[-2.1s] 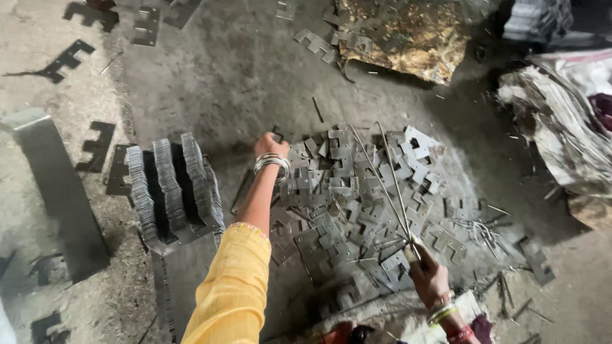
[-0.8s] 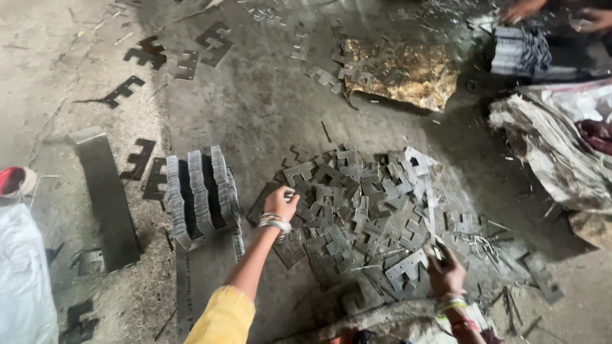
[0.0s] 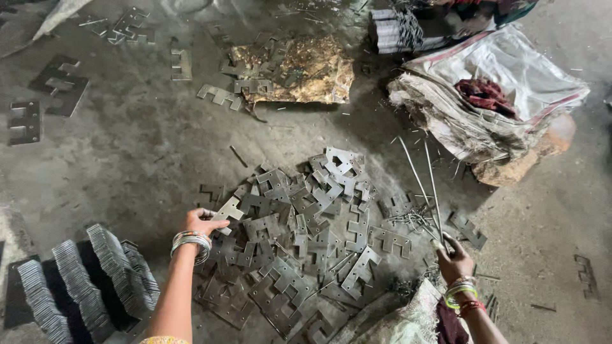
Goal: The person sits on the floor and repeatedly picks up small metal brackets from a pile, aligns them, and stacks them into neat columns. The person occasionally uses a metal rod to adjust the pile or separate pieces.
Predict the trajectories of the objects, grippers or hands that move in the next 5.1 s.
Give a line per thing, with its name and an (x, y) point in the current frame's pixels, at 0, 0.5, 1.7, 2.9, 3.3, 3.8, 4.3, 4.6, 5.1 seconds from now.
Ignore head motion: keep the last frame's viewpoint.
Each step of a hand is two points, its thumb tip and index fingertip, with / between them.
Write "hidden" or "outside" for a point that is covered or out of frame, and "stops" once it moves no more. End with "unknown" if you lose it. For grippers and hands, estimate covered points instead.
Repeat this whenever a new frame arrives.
pair of hooked metal rods: (428, 194) (411, 194) hidden (422, 190) stops
E-shaped metal bracket: (228, 214) (215, 200) outside hidden hidden hidden hidden hidden hidden
E-shaped metal bracket: hidden hidden hidden (331, 323) (319, 304) outside hidden hidden hidden
bundle of E-shaped metal brackets: hidden hidden hidden hidden hidden hidden (354, 285) (295, 323) (264, 331)
left hand: (225, 223)/(216, 218) (205, 208)/(197, 204) outside (325, 329)/(317, 318) (297, 297)/(303, 288) outside outside (244, 322)/(276, 297) (250, 313)/(262, 305)
right hand: (435, 244)/(444, 234) (418, 252)/(427, 233) (324, 232)/(316, 218) (393, 265)/(381, 251) (367, 278)/(363, 264) (371, 296)/(368, 270) (371, 273)/(366, 268) (333, 313)/(332, 294) (334, 333)/(322, 321)

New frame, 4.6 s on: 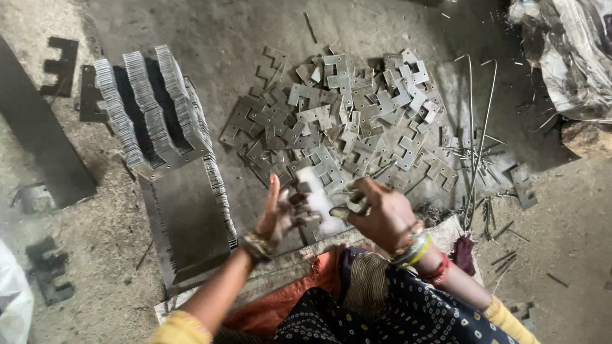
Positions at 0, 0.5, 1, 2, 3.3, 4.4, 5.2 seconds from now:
pair of hooked metal rods: (478, 136) (478, 136) (478, 136) (478, 136) (478, 136) (454, 16) (427, 80)
bundle of E-shaped metal brackets: (314, 199) (277, 200) (295, 208) (310, 199) (313, 208) (310, 202) (317, 199)
left hand: (273, 177)/(303, 174) (272, 180)/(281, 181) (284, 182)/(305, 195) (303, 180)/(311, 180) (298, 190)/(303, 181) (306, 199)/(311, 191) (314, 186)/(325, 188)
right hand: (350, 205)/(355, 189) (336, 227)/(329, 214) (394, 181)/(388, 178) (400, 108)/(411, 89) (440, 166)/(447, 153) (433, 56)/(441, 48) (417, 121)/(428, 98)

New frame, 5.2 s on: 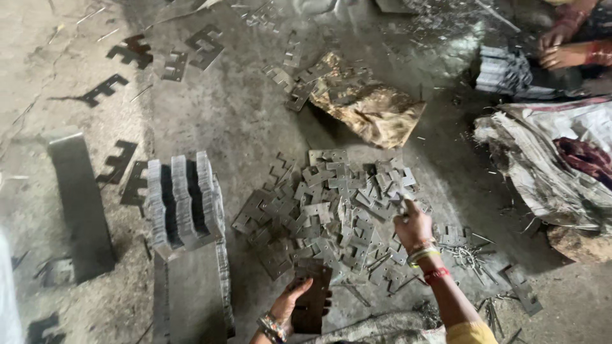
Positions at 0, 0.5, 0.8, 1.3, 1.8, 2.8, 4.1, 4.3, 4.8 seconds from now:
pair of hooked metal rods: (398, 186) (358, 228) (420, 248) (446, 228) stops
bundle of E-shaped metal brackets: (311, 294) (299, 300) (297, 286) (295, 281) (285, 289) (283, 290) stops
left hand: (308, 280)/(319, 283) (289, 276)/(301, 280) (270, 267)/(291, 266) (271, 260)/(305, 269) (264, 268)/(294, 268) (267, 272)/(263, 283) (261, 276)/(264, 276) (268, 280)/(272, 277) (247, 273)/(268, 273)
right hand: (395, 219)/(401, 200) (377, 303)/(382, 286) (415, 319)/(426, 302) (411, 255)/(411, 236) (356, 204)/(353, 187) (307, 240)/(297, 222) (323, 228)/(317, 209) (323, 234)/(315, 216) (295, 284)/(295, 273)

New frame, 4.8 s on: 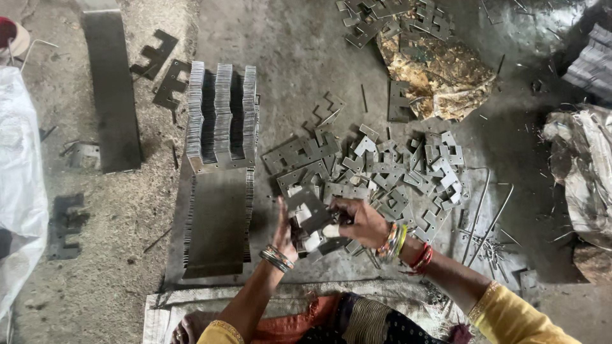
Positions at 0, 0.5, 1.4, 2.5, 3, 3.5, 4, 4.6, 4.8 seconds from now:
bundle of E-shaped metal brackets: (312, 226) (306, 232) (297, 228) (294, 229) (286, 223) (285, 227) (291, 233) stops
left hand: (284, 202)/(298, 208) (280, 202)/(303, 208) (271, 208)/(273, 206) (259, 208)/(280, 206) (271, 216)/(289, 210) (266, 217)/(285, 214) (275, 221)/(280, 217) (281, 221)/(290, 218) (281, 219)/(290, 218)
right hand: (333, 224)/(335, 214) (360, 196)/(347, 178) (331, 201)/(325, 178) (316, 186)/(302, 176) (314, 185)/(314, 160) (311, 151)/(305, 137) (330, 153)/(333, 135) (317, 157)/(319, 144) (313, 160)/(313, 146)

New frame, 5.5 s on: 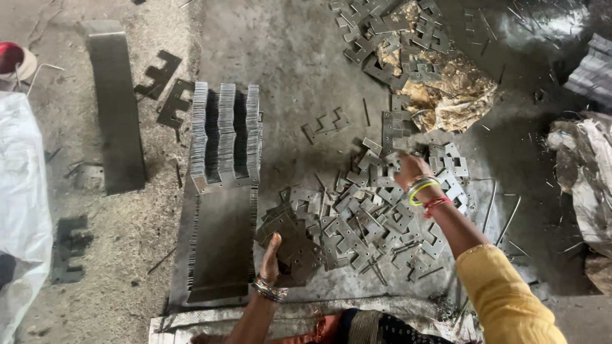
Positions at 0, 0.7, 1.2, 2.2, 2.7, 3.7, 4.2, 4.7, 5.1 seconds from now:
bundle of E-shaped metal brackets: (291, 247) (306, 246) (306, 244) (305, 250) (307, 244) (313, 254) (308, 252) (306, 258) (272, 205)
left hand: (274, 237)/(287, 230) (290, 229)/(303, 229) (289, 230)/(308, 231) (288, 234)/(304, 236) (294, 232)/(310, 232) (290, 235)/(311, 237) (296, 238)/(315, 236) (302, 246)/(315, 239) (277, 224)/(270, 208)
right hand: (396, 174)/(393, 161) (367, 191)/(353, 174) (364, 202)/(370, 186) (383, 186)/(380, 168) (382, 193)/(381, 170) (365, 187)/(354, 173) (338, 243)/(332, 216) (335, 227)/(336, 205) (299, 212)/(307, 174)

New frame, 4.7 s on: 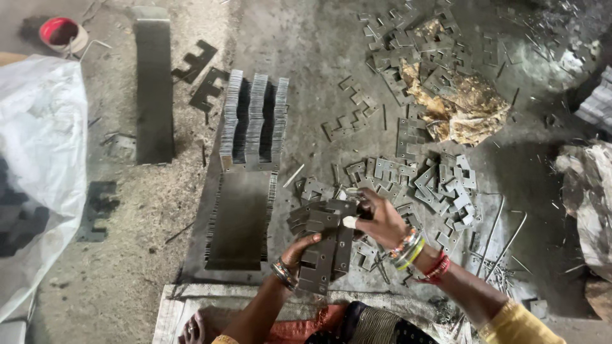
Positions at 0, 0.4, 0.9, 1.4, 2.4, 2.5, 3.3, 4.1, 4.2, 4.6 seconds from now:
bundle of E-shaped metal brackets: (325, 244) (301, 189) (267, 183) (246, 171) (258, 175) stops
small bundle of E-shaped metal brackets: hidden hidden hidden hidden (452, 199) (448, 204) (361, 219) (348, 211) (348, 210) (340, 217)
dark E-shaped metal bracket: hidden hidden hidden hidden hidden hidden (424, 186) (396, 198) stops
left hand: (319, 237)/(329, 234) (298, 212)/(291, 198) (251, 214)/(264, 158) (242, 195)/(209, 157) (317, 207)/(313, 185) (345, 222)/(340, 207) (351, 202)/(362, 214) (340, 194)/(352, 202) (341, 194)/(354, 200) (332, 200)/(341, 206)
right hand: (353, 220)/(356, 199) (323, 200)/(333, 167) (278, 204)/(288, 176) (254, 205)/(285, 156) (456, 208)/(466, 190) (453, 209)/(455, 199) (448, 203)/(441, 185) (392, 214)/(413, 200) (389, 216)/(410, 204) (385, 214)/(390, 206)

